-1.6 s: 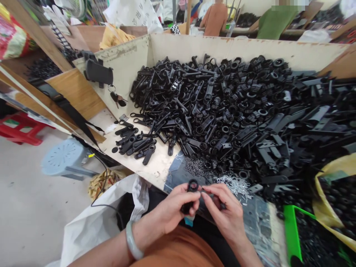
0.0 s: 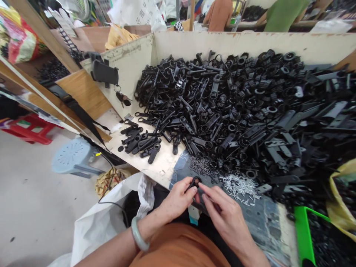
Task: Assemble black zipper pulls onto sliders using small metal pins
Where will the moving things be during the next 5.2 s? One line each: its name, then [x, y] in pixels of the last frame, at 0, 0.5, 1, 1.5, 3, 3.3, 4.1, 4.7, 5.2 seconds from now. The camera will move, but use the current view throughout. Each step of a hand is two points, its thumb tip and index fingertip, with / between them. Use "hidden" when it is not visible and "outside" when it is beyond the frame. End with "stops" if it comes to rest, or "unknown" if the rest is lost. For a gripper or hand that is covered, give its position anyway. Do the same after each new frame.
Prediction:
thin metal pin tool: [202, 191] [214, 182] [201, 189] [199, 188] [198, 187] [198, 187] [197, 186] [197, 187] [197, 184]
left hand: [199, 187]/[200, 189] [200, 184]/[200, 184] [200, 183]/[200, 184] [199, 184]/[199, 185] [201, 183]/[199, 185] [200, 183]/[197, 185] [200, 185]/[197, 186] [198, 187]/[196, 188] [198, 183]/[196, 183]
right hand: [207, 196]/[197, 186] [221, 200]/[213, 185] [212, 199]/[202, 188] [213, 199]/[201, 189] [213, 198]/[201, 188] [213, 197]/[200, 187] [208, 192]/[196, 191] [208, 194]/[196, 191] [205, 188]/[194, 188]

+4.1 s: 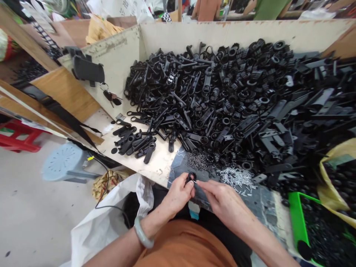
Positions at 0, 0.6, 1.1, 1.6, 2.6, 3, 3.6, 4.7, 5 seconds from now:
black plastic clip with ring end: [190, 179] [190, 179] [187, 184] [193, 171] [193, 176] [185, 169] [188, 181] [183, 174] [183, 175]
thin metal pin tool: [195, 182] [195, 184] [195, 181] [211, 176] [211, 184] [211, 187] [199, 180] [212, 166] [212, 168]
left hand: [197, 181]/[195, 183] [197, 183]/[194, 184] [195, 180]/[194, 180] [191, 179]/[195, 166] [193, 180]/[193, 183] [188, 172]/[186, 176] [181, 181]/[184, 184] [197, 174]/[192, 178] [196, 174]/[191, 179]
right hand: [206, 188]/[194, 188] [206, 190]/[194, 188] [203, 185]/[192, 185] [217, 186]/[209, 178] [214, 191]/[211, 191] [205, 183]/[200, 184] [200, 181]/[197, 185] [198, 172]/[196, 173] [198, 174]/[196, 175]

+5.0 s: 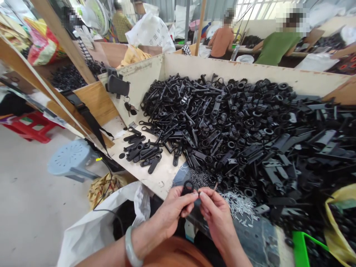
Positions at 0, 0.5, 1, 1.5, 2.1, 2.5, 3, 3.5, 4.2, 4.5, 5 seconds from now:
black plastic clip with ring end: [186, 191] [189, 191] [190, 202] [194, 203] [195, 199] [196, 196] [193, 194] stops
thin metal pin tool: [215, 189] [218, 197] [219, 201] [212, 206] [206, 203] [201, 204] [214, 198] [202, 197] [199, 198] stops
tiny metal spring: [199, 194] [201, 196] [203, 201] hidden hidden hidden hidden hidden hidden hidden hidden
left hand: [199, 193]/[194, 197] [203, 196]/[196, 198] [204, 201]/[197, 204] [198, 219]/[196, 209] [201, 207]/[199, 206] [202, 200]/[200, 207] [201, 196]/[200, 202] [202, 195]/[200, 202] [202, 194]/[201, 201] [201, 193]/[200, 201] [201, 192]/[197, 201]
right hand: [201, 193]/[198, 193] [203, 198]/[201, 197] [206, 204]/[203, 200] [203, 204]/[200, 199] [205, 204]/[199, 203] [204, 204]/[198, 199] [221, 214]/[213, 197] [216, 211]/[202, 197] [213, 210]/[199, 199] stops

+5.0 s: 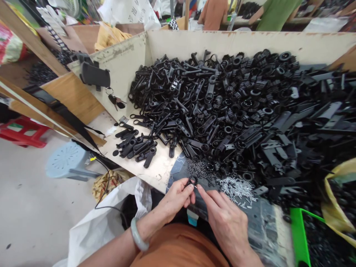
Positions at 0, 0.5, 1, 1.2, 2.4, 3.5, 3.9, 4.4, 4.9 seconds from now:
black plastic clip with ring end: [190, 182] [190, 182] [190, 182] [189, 182] [190, 182] [196, 177] [185, 182] [198, 187] [170, 171]
thin metal pin tool: [196, 187] [194, 187] [194, 186] [194, 186] [194, 187] [210, 185] [221, 189] [208, 196] [214, 186]
left hand: [197, 182]/[195, 190] [197, 182]/[194, 190] [198, 183]/[193, 189] [198, 182]/[192, 189] [198, 186]/[192, 189] [192, 184]/[197, 172] [190, 185]/[191, 186] [195, 192]/[196, 194] [193, 171]/[191, 173]
right hand: [211, 198]/[198, 186] [213, 199]/[198, 185] [208, 196]/[195, 185] [210, 197]/[196, 185] [205, 190]/[195, 193] [218, 195]/[210, 185] [228, 200]/[221, 190] [210, 196]/[205, 193] [206, 192]/[205, 194]

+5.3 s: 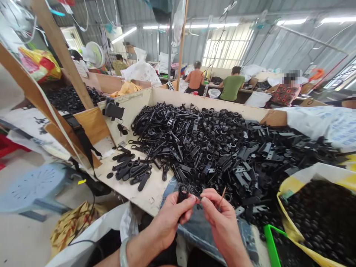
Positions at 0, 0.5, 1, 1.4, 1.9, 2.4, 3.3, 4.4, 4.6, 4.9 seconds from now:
black plastic clip with ring end: [182, 197] [183, 195] [185, 198] [186, 211] [188, 209] [187, 208] [189, 205] stops
thin metal pin tool: [223, 194] [216, 194] [214, 206] [210, 204] [211, 201] [209, 202] [204, 204] [199, 207] [194, 208] [194, 208]
left hand: [198, 195]/[195, 203] [197, 191]/[191, 203] [198, 195]/[191, 204] [197, 197]/[190, 209] [197, 202]/[195, 207] [191, 214]/[191, 206] [193, 212]/[193, 202] [193, 205]/[192, 207] stops
right hand: [203, 199]/[202, 199] [199, 196]/[197, 198] [200, 202]/[196, 199] [199, 204]/[196, 201] [200, 203]/[198, 202] [195, 208]/[193, 204] [194, 207]/[194, 209] [205, 218]/[198, 205] [205, 217]/[194, 209] [204, 216]/[194, 210]

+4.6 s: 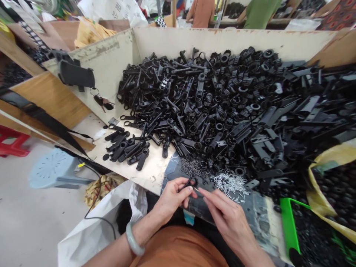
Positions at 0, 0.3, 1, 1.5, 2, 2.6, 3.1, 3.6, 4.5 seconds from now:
black plastic clip with ring end: [189, 185] [189, 185] [189, 184] [189, 185] [184, 190] [192, 195] [173, 176] [183, 182] [188, 188]
thin metal pin tool: [197, 189] [197, 188] [195, 188] [195, 188] [214, 183] [205, 170] hidden hidden hidden
flat black plastic clip lever: hidden hidden hidden hidden hidden hidden [265, 150] [250, 161] [192, 192]
left hand: [196, 186]/[195, 186] [196, 186]/[195, 185] [197, 184]/[194, 185] [196, 188]/[193, 186] [192, 185]/[185, 180] [200, 195]/[197, 192] [182, 170]/[179, 169] [190, 178]/[190, 175] [186, 174]/[195, 179]
right hand: [210, 199]/[198, 190] [209, 197]/[197, 190] [210, 196]/[197, 189] [201, 199]/[193, 200] [221, 190]/[214, 184] [196, 181]/[191, 181] [265, 147]/[266, 143] [247, 158]/[239, 154] [205, 201]/[192, 196]

